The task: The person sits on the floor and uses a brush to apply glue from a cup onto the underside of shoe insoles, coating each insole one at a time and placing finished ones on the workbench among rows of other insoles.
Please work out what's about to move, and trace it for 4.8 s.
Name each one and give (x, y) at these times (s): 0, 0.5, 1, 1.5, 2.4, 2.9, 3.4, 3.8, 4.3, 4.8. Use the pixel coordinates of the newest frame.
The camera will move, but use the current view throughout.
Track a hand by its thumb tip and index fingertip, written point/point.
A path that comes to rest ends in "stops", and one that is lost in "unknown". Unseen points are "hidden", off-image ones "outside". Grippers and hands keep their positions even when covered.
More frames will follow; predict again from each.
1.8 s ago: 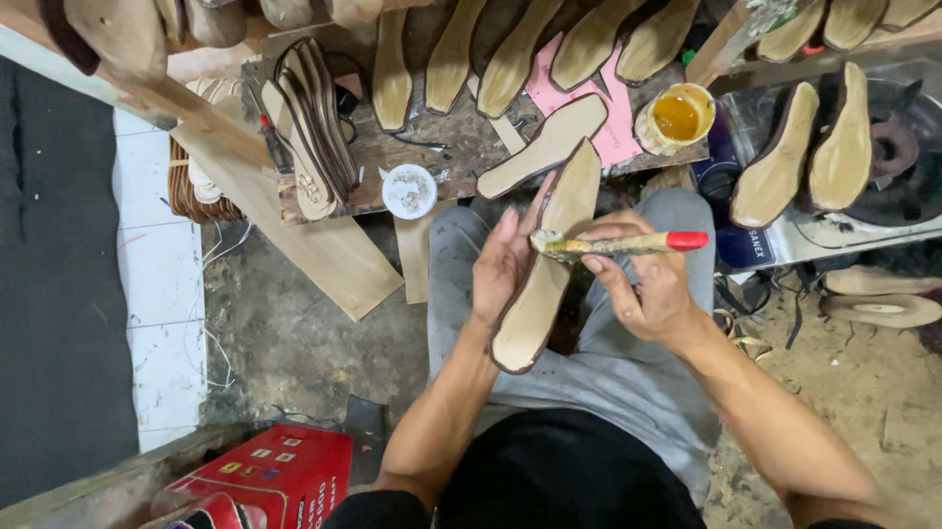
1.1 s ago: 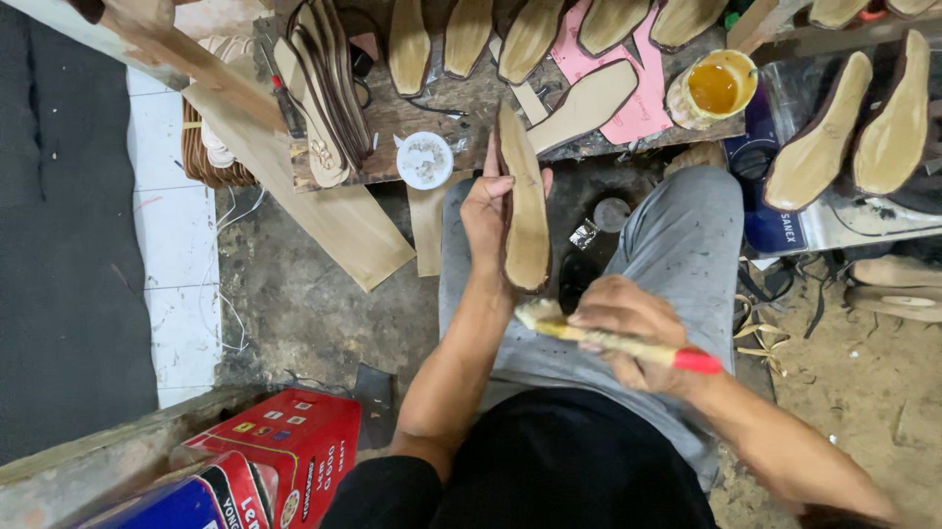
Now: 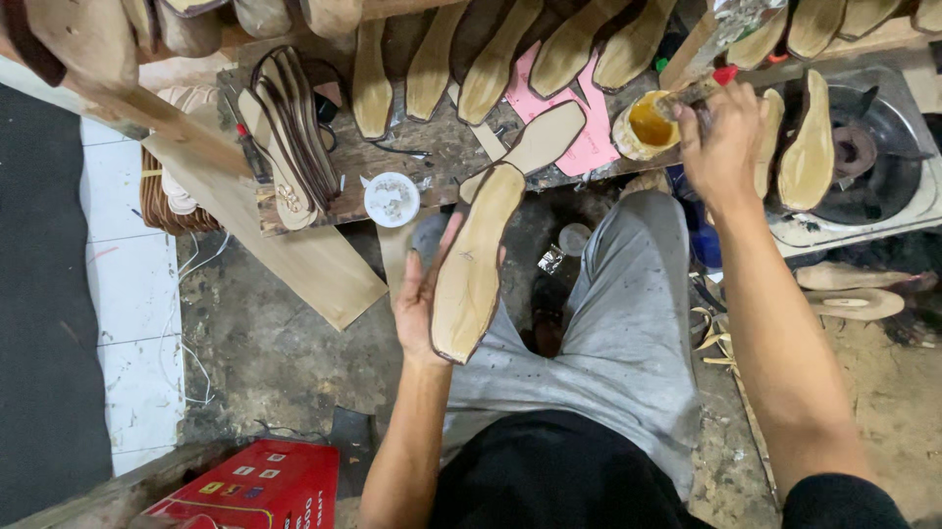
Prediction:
glue brush with red-tipped handle: (698, 90) (711, 148) (603, 265) (593, 338) (638, 288) (648, 258) (902, 180) outside (920, 114) (915, 157)
tan insole with brown edging: (477, 263) (532, 262) (537, 240) (515, 239) (488, 209) (600, 267) (844, 196) (891, 149) (856, 147) (874, 143)
left hand: (406, 251)/(461, 212) (482, 277)/(530, 207) (466, 228)/(536, 192) (479, 225)/(519, 196) (450, 207)/(483, 178) (520, 243)/(538, 221) (477, 268)/(477, 247) (436, 286)/(435, 267) (442, 285)/(440, 265) (500, 179)/(502, 153)
right hand: (678, 121)/(691, 113) (665, 165)/(664, 154) (571, 271)/(569, 254) (569, 332)/(556, 310) (606, 303)/(600, 293) (650, 265)/(636, 249) (888, 173)/(873, 161) (937, 96)/(920, 91) (900, 98)/(887, 99) (898, 155)/(879, 170)

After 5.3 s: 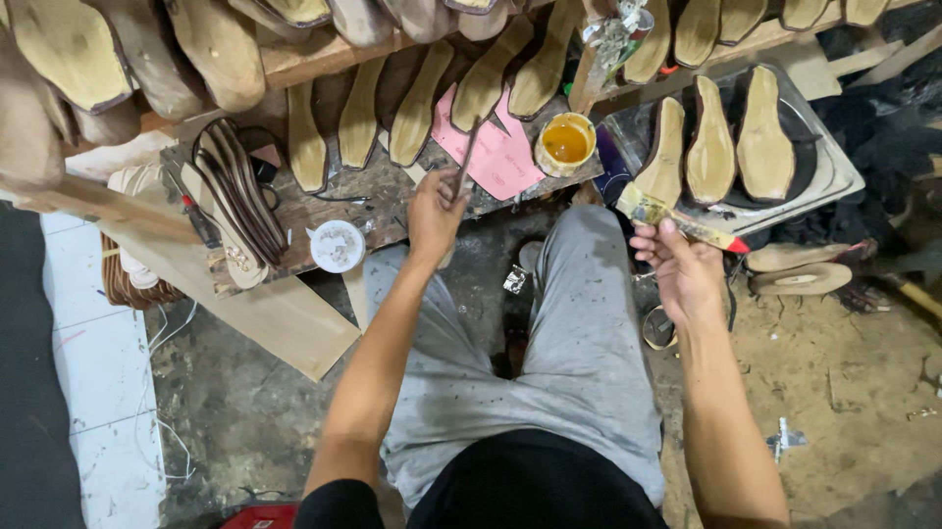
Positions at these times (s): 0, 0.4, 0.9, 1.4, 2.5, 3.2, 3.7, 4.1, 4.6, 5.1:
glue brush with red-tipped handle: (683, 223) (627, 143) (603, 128) (582, 172) (523, 358) (538, 321) (590, 129) (606, 110) (596, 166) (530, 318)
tan insole with brown edging: (459, 188) (447, 304) (443, 327) (483, 308) (444, 258) (436, 252) (362, 260) (439, 301) (482, 293) (487, 258)
left hand: (469, 198)/(454, 169) (441, 294)/(441, 244) (417, 296)/(446, 265) (468, 276)/(486, 229) (431, 248)/(418, 203) (420, 235)/(431, 201) (326, 316)/(386, 238) (370, 293)/(408, 262) (451, 304)/(493, 233) (421, 248)/(491, 211)
right hand: (668, 227)/(657, 220) (610, 154)/(618, 151) (598, 151)/(610, 152) (554, 193)/(551, 183) (509, 360)/(495, 342) (518, 334)/(514, 318) (581, 141)/(590, 138) (597, 134)/(602, 134) (563, 184)/(561, 176) (513, 330)/(498, 315)

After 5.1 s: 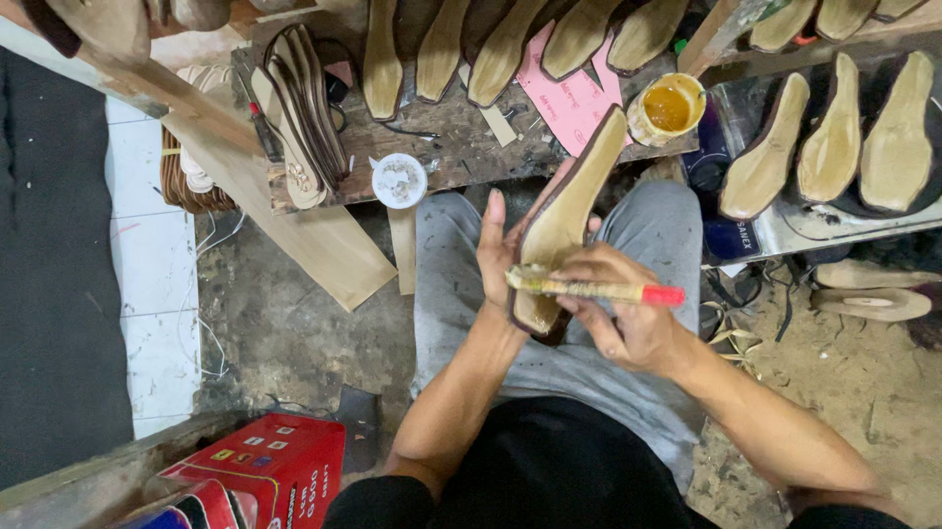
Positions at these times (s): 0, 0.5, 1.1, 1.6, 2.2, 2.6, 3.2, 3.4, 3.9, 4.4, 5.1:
glue brush with red-tipped handle: (595, 289) (623, 259) (605, 338) (641, 201) (677, 238) outside outside outside (657, 206) (620, 214) (616, 214)
tan insole with brown edging: (564, 219) (557, 210) (527, 196) (560, 235) (625, 245) (912, 189) outside outside stops
left hand: (492, 196)/(572, 169) (515, 201)/(564, 165) (493, 201)/(519, 145) (511, 242)/(563, 179) (558, 230)/(613, 203) (494, 234)/(512, 211) (459, 264)/(464, 239) (459, 260)/(464, 236) (463, 257)/(467, 234) (365, 236)/(354, 212) (358, 132)/(269, 102)
right hand: (573, 298)/(562, 281) (588, 271)/(586, 248) (576, 335)/(569, 313) (613, 202)/(616, 181) (677, 248)/(666, 236) outside/(934, 168) outside outside (649, 211)/(643, 188) (613, 211)/(600, 205) (608, 208)/(595, 202)

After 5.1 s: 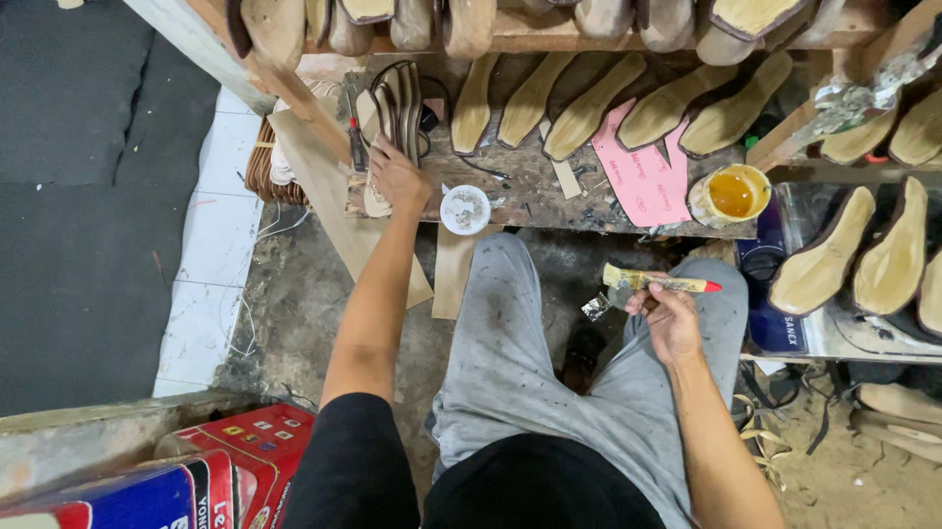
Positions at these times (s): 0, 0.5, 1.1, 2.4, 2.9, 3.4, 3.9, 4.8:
glue brush with red-tipped handle: (661, 282) (658, 279) (662, 262) (615, 336) (681, 340) (696, 351) (697, 347) (765, 201)
stack of brown-edged insoles: (395, 122) (373, 128) (551, 256) (607, 245) (630, 215) (626, 193) stops
tan insole with brown edging: hidden hidden hidden hidden (601, 197) (586, 188) (585, 203) (528, 328)
left hand: (435, 158)/(367, 118) (383, 125)/(366, 96) (518, 307)/(530, 260) (564, 283)/(564, 243) (574, 254)/(605, 189) (574, 224)/(587, 185) (574, 227)/(565, 206) (511, 291)/(546, 273)
right hand: (654, 275)/(642, 267) (653, 272)/(641, 265) (634, 276)/(648, 245) (564, 355)/(649, 315) (634, 347)/(706, 321) (666, 349)/(714, 324) (679, 336)/(700, 316) (752, 208)/(760, 197)

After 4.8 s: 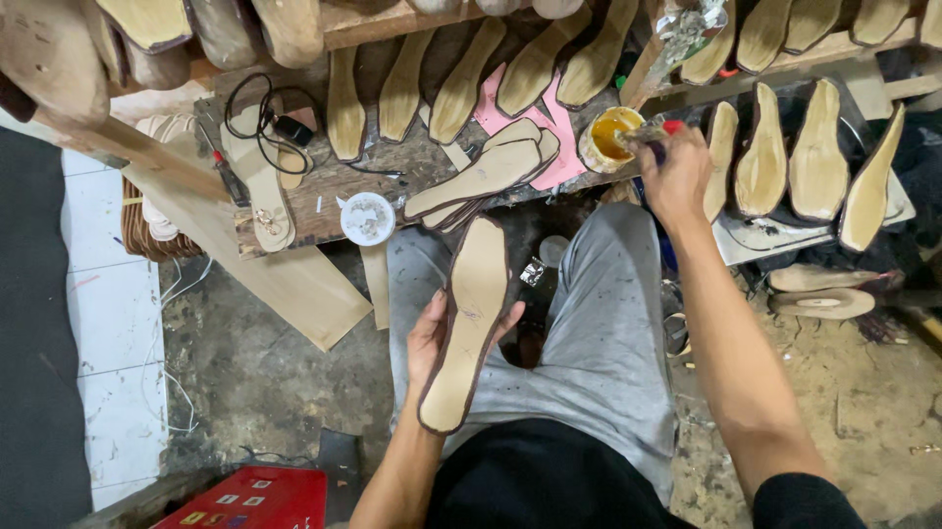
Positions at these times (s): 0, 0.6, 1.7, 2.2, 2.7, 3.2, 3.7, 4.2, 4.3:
glue brush with red-tipped handle: (649, 135) (650, 137) (556, 282) (593, 309) (541, 356) (646, 124) (654, 112) (620, 183) (605, 201)
tan insole with brown edging: (467, 323) (476, 320) (498, 253) (477, 239) (465, 237) (406, 246) (454, 301) (517, 283) (517, 277)
left hand: (438, 293)/(469, 263) (456, 295)/(468, 244) (454, 222)/(487, 178) (458, 230)/(452, 170) (444, 218)/(462, 186) (378, 297)/(428, 226) (411, 280)/(467, 252) (494, 266)/(527, 220) (485, 250)/(526, 210)
right hand: (640, 145)/(644, 133) (641, 156)/(655, 151) (533, 300)/(528, 287) (546, 315)/(539, 299) (524, 359)/(520, 341) (638, 138)/(639, 129) (637, 140)/(649, 137) (585, 196)/(585, 186) (575, 213)/(573, 204)

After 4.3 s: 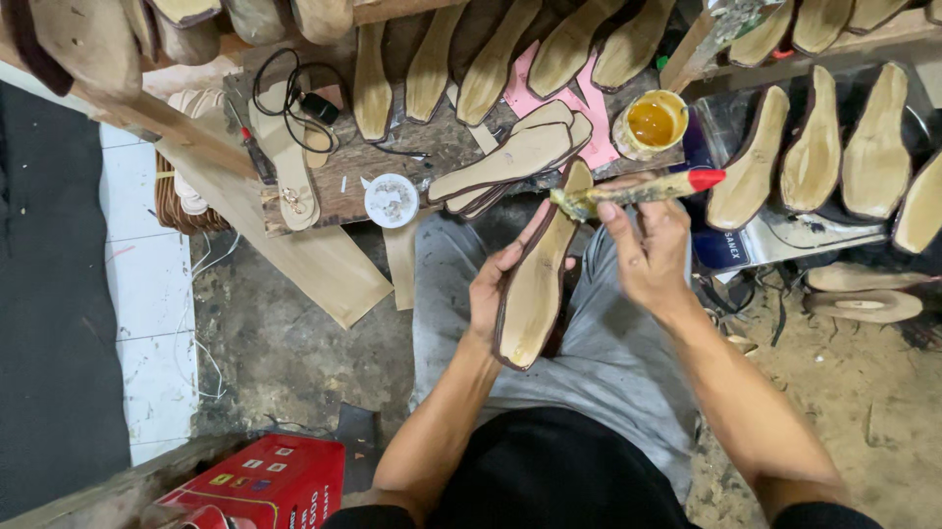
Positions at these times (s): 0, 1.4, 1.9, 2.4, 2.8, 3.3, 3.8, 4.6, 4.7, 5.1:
glue brush with red-tipped handle: (637, 193) (575, 260) (584, 238) (573, 314) (622, 247) (634, 244) (682, 222) (691, 231) (690, 231) (683, 235)
tan insole with brown edging: (540, 267) (518, 240) (519, 236) (473, 214) (525, 263) (590, 254) (399, 182) (267, 148) stops
left hand: (509, 238)/(553, 199) (489, 232)/(517, 185) (482, 227)/(519, 180) (444, 215)/(441, 169) (477, 237)/(528, 206) (511, 273)/(538, 260) (403, 259)/(390, 235) (285, 190)/(275, 179) (305, 204)/(273, 197) (468, 182)/(468, 149)
right hand: (604, 204)/(602, 194) (559, 251)/(560, 235) (567, 251)/(560, 234) (550, 321)/(549, 310) (621, 261)/(611, 255) (630, 254)/(620, 243) (686, 227)/(667, 209) (698, 230)/(680, 216) (697, 229)/(678, 216) (688, 235)/(671, 222)

